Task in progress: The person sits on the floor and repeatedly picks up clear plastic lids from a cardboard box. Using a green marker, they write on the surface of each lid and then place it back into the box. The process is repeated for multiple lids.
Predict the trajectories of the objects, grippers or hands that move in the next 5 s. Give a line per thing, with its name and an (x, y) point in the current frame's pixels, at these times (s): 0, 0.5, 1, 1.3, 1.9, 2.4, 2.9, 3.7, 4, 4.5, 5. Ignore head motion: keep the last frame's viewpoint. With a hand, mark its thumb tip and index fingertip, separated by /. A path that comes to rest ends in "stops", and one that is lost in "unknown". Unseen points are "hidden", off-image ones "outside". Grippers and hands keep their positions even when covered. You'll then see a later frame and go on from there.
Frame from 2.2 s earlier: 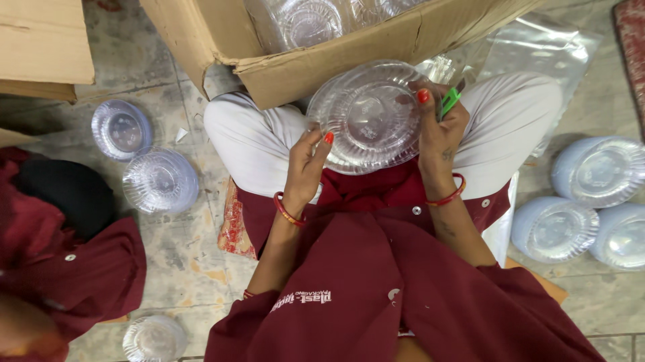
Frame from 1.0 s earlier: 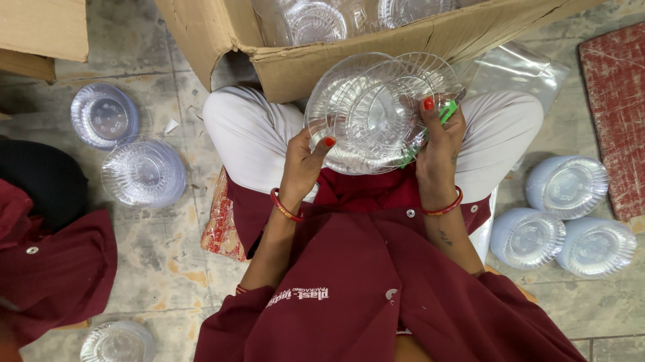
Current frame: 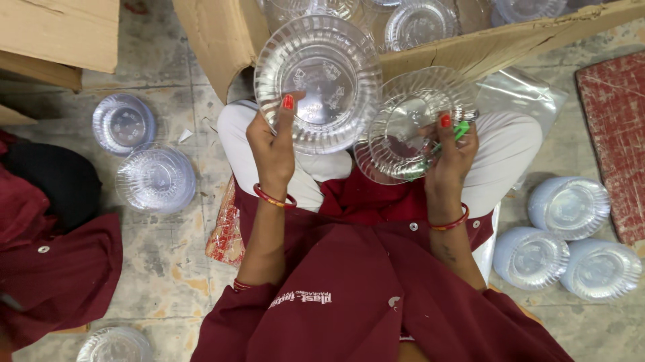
green utility cutter: (456, 133) (467, 125) (461, 123) (450, 123) (433, 120) hidden hidden (472, 124) (472, 125) (477, 131) (466, 122)
stack of clear plastic lids: (317, 84) (333, 97) (345, 105) (366, 114) (414, 126) (445, 147) (450, 150) (421, 148) (421, 148) (439, 164) (407, 145)
left hand: (294, 105)/(300, 96) (297, 105)/(312, 104) (316, 115)/(320, 109) (338, 123)/(336, 103) (421, 155)/(393, 91) (452, 203)/(449, 135) (423, 196)/(444, 145) (394, 159)/(399, 133) (395, 161)/(399, 132) (421, 190)/(438, 151) (373, 146)/(384, 122)
right hand: (444, 118)/(446, 111) (452, 112)/(465, 93) (447, 105)/(456, 97) (430, 104)/(443, 96) (429, 119)/(419, 102) (435, 142)/(407, 132) (447, 122)/(430, 119) (436, 142)/(450, 128) (434, 142)/(450, 128) (461, 136)/(458, 133) (421, 139)/(440, 121)

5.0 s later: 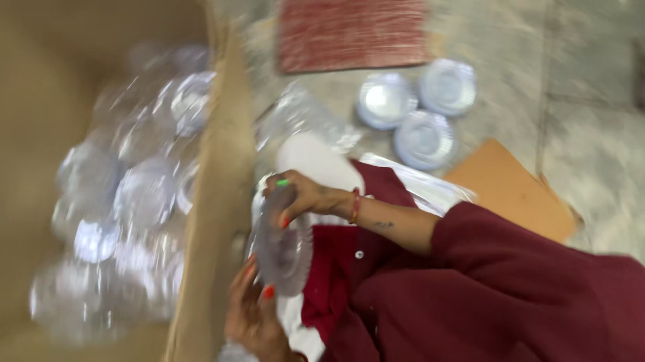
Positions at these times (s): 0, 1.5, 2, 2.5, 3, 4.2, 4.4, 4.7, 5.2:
green utility cutter: (282, 183) (364, 162) (371, 158) (376, 155) (375, 155) (349, 140) (349, 137) (352, 133) hidden
stack of clear plastic lids: (283, 239) (334, 178) (336, 174) (338, 172) (338, 182) (320, 158) (319, 153) (318, 149) (337, 137)
left hand: (270, 278)/(254, 261) (330, 214)/(294, 186) (327, 209)/(294, 186) (325, 208)/(310, 192) (315, 214)/(309, 208) (289, 173)/(282, 172) (284, 176)/(279, 172) (272, 186)/(268, 183) outside
right hand: (284, 223)/(276, 201) (340, 174)/(343, 164) (337, 171)/(345, 158) (340, 167)/(350, 155) (344, 168)/(351, 158) (326, 166)/(335, 144) (326, 162)/(336, 142) (328, 155)/(337, 135) (314, 140)/(313, 128)

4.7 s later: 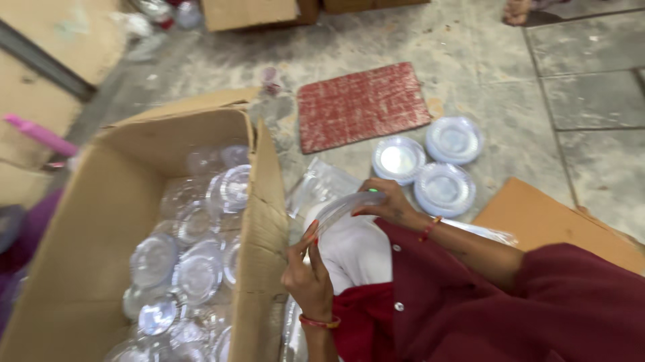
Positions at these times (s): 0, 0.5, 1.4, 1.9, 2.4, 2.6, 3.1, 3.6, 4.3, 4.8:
green utility cutter: (373, 191) hidden hidden (393, 342) (377, 322) (372, 316) (374, 321) stops
stack of clear plastic lids: (345, 208) (358, 195) (339, 261) (340, 355) (325, 309) (329, 291) (325, 283) (323, 279) (324, 279) (326, 289)
left hand: (308, 243)/(305, 240) outside outside outside (346, 327)/(308, 341) (349, 304)/(292, 307) (323, 308)/(288, 300) (323, 306)/(287, 301) (328, 309)/(292, 312) (331, 311)/(283, 289)
right hand: (355, 213)/(360, 195) (339, 200)/(337, 191) (325, 283)/(310, 267) (336, 335)/(325, 323) (320, 289)/(322, 300) (325, 293)/(322, 304) (329, 288)/(319, 289) (327, 288)/(318, 288) (324, 281)/(315, 278) (325, 289)/(315, 290)

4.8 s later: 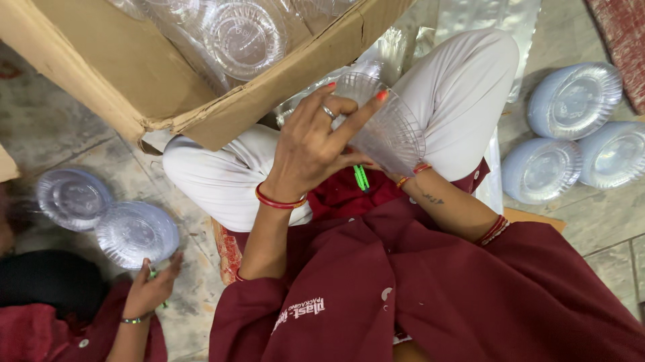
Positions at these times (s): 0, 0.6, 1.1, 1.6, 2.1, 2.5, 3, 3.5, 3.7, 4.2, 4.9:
green utility cutter: (361, 176) (362, 177) (360, 177) (371, 118) outside outside outside outside outside outside (453, 111)
stack of clear plastic lids: (378, 125) (373, 132) (362, 152) (344, 150) (354, 131) (357, 130) (363, 140) (365, 141) (365, 142) (361, 144) (317, 185)
left hand: (376, 162)/(377, 99) (378, 155)/(373, 117) (363, 162)/(354, 128) (304, 188)/(293, 130) (302, 136)/(302, 118) (297, 121)/(293, 103) (304, 132)/(300, 113) (305, 132)/(302, 116) (303, 131)/(301, 115) (305, 141)/(302, 122) (291, 186)/(276, 155)
right hand: (363, 110)/(351, 93) (356, 120)/(339, 103) (343, 125)/(329, 117) (330, 138)/(345, 115) outside outside unknown

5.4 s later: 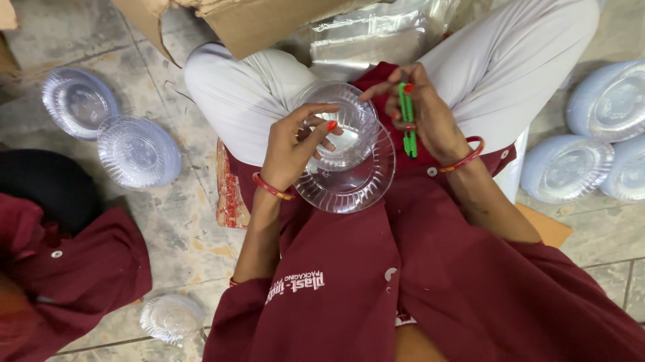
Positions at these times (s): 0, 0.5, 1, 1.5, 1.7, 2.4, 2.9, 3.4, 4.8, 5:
green utility cutter: (407, 116) (393, 120) (354, 142) (361, 150) (362, 151) (370, 156) (360, 141) (344, 155) (386, 41) (397, 47)
clear fluted plastic lid: (345, 166) (348, 182) (349, 188) (352, 188) (353, 188) (356, 192) (333, 191) (338, 195) (339, 80) (345, 64)
left hand: (330, 125)/(338, 105) (331, 145)/(341, 130) (325, 147)/(339, 150) (330, 150)/(343, 151) (332, 151)/(344, 152) (335, 156)/(348, 155) (305, 154)/(317, 154) (311, 157)/(324, 158) (306, 31)/(317, 19) (325, 17)/(338, 9)
right hand: (405, 85)/(393, 84) (388, 110)/(372, 111) (351, 126)/(374, 152) (354, 133)/(374, 157) (356, 134)/(373, 158) (363, 141)/(385, 160) (359, 129)/(376, 151) (337, 140)/(362, 159) (365, 48)/(364, 44) (374, 47)/(374, 42)

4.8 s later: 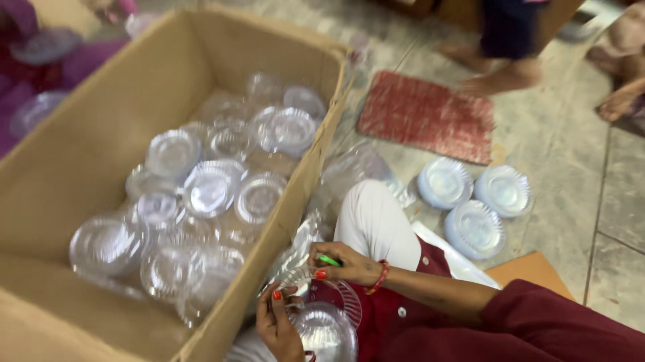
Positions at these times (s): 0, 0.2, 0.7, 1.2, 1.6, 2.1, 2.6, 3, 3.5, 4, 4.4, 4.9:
green utility cutter: (328, 260) (336, 256) (296, 267) (296, 259) (297, 261) (299, 264) (292, 279) (286, 291) (286, 316) (306, 323) (322, 328) (342, 334)
clear fluted plastic lid: (321, 305) (315, 291) (294, 294) (296, 292) (299, 296) (307, 307) (307, 320) (312, 338) (312, 350) (311, 344) outside outside
left hand: (277, 296)/(278, 283) (281, 277)/(286, 266) (280, 280)/(282, 268) (281, 280)/(283, 271) (280, 284)/(284, 277) (286, 290)/(293, 284) (289, 293)/(295, 293) (291, 299)/(296, 299) (301, 310)/(299, 312) (300, 308)/(300, 308) (305, 339)/(311, 333) (327, 352)/(332, 345)
right hand: (320, 274)/(317, 272) (324, 268)/(322, 265) (286, 278)/(298, 278) (294, 267)/(298, 270) (294, 269)/(301, 272) (296, 273)/(304, 276) (292, 272)/(305, 289) (282, 283)/(300, 303) (282, 310)/(297, 317) (286, 309)/(301, 311) (319, 320)/(327, 330) (335, 323)/(354, 341)

